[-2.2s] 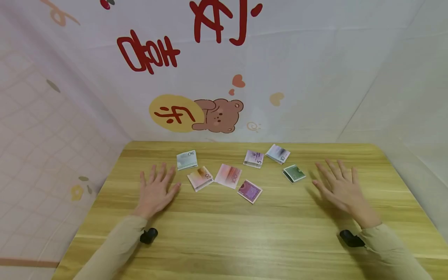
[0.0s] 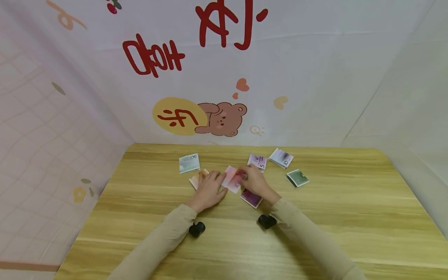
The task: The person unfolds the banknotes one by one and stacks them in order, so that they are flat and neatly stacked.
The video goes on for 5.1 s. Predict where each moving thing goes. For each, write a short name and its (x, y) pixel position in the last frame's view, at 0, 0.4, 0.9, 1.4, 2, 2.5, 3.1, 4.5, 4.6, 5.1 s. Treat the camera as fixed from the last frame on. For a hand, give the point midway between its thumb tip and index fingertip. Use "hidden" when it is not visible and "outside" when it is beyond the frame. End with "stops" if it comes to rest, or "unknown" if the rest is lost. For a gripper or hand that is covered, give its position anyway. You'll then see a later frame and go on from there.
pink 100 banknote: (233, 180) (234, 180) (238, 173) (240, 174) (240, 182) (245, 190) (251, 197) (251, 215) (250, 219) (239, 221)
left hand: (227, 182) (226, 179) (228, 177) (231, 175) (233, 179) (242, 185) (252, 191) (227, 211) (225, 215) (216, 217)
right hand: (239, 178) (243, 179) (247, 174) (249, 179) (244, 186) (246, 192) (254, 194) (275, 213) (274, 216) (262, 219)

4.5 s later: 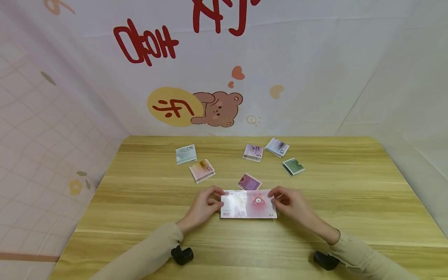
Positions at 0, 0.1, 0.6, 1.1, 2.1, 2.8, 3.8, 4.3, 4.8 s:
pink 100 banknote: (248, 204) (247, 208) (236, 210) (221, 206) (217, 202) stops
left hand: (224, 201) (223, 205) (214, 207) (200, 202) (195, 199) (195, 191) (177, 161) stops
right hand: (272, 201) (270, 204) (259, 208) (244, 205) (239, 199) (240, 191) (227, 193) (214, 196) (196, 175)

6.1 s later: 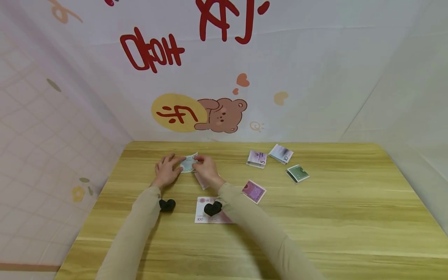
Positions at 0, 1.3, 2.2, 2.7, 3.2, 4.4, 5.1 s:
green 50 banknote: (188, 163) (204, 160) (222, 163) (228, 170) (231, 177) (230, 188) (225, 200)
left hand: (183, 163) (193, 158) (216, 161) (228, 170) (227, 174) (210, 188) (205, 201)
right hand: (193, 162) (212, 166) (229, 169) (231, 173) (234, 181) (252, 188) (247, 201)

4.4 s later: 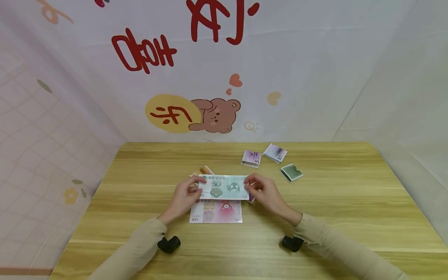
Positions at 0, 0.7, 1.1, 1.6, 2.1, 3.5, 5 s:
green 50 banknote: (224, 187) (219, 200) (217, 206) (216, 208) stops
left hand: (204, 188) (199, 200) (196, 206) (195, 209) (195, 209) (196, 210) (188, 176)
right hand: (246, 187) (241, 201) (238, 204) (236, 208) (235, 207) (236, 207) (218, 185)

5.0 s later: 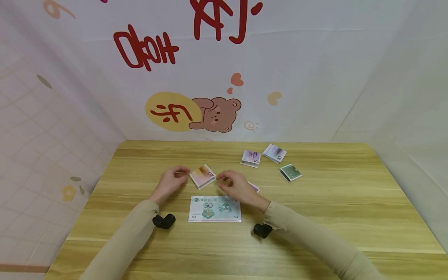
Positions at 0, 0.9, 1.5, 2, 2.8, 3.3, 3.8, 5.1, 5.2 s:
orange-brown 20 banknote: (202, 177) (203, 178) (206, 178) (207, 177) (216, 169) (218, 172) (219, 175) (223, 180) (223, 180)
left hand: (188, 175) (194, 174) (198, 173) (201, 169) (210, 169) (218, 177) (218, 176) (205, 178) (204, 178)
right hand: (218, 184) (212, 181) (211, 183) (213, 185) (221, 171) (219, 174) (218, 176) (241, 175) (242, 175)

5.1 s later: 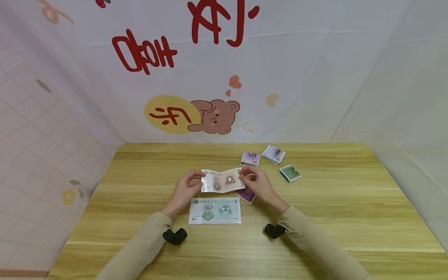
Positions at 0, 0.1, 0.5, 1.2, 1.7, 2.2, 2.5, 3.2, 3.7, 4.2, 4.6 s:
orange-brown 20 banknote: (223, 181) (223, 181) (222, 183) (217, 197) (215, 205) (214, 208) stops
left hand: (204, 180) (203, 180) (201, 184) (196, 196) (194, 204) (194, 208) (194, 208) (194, 210) (194, 210) (194, 208) (194, 205)
right hand: (240, 176) (241, 176) (242, 180) (237, 196) (235, 204) (234, 208) (234, 208) (234, 209) (234, 209) (234, 210) (237, 207)

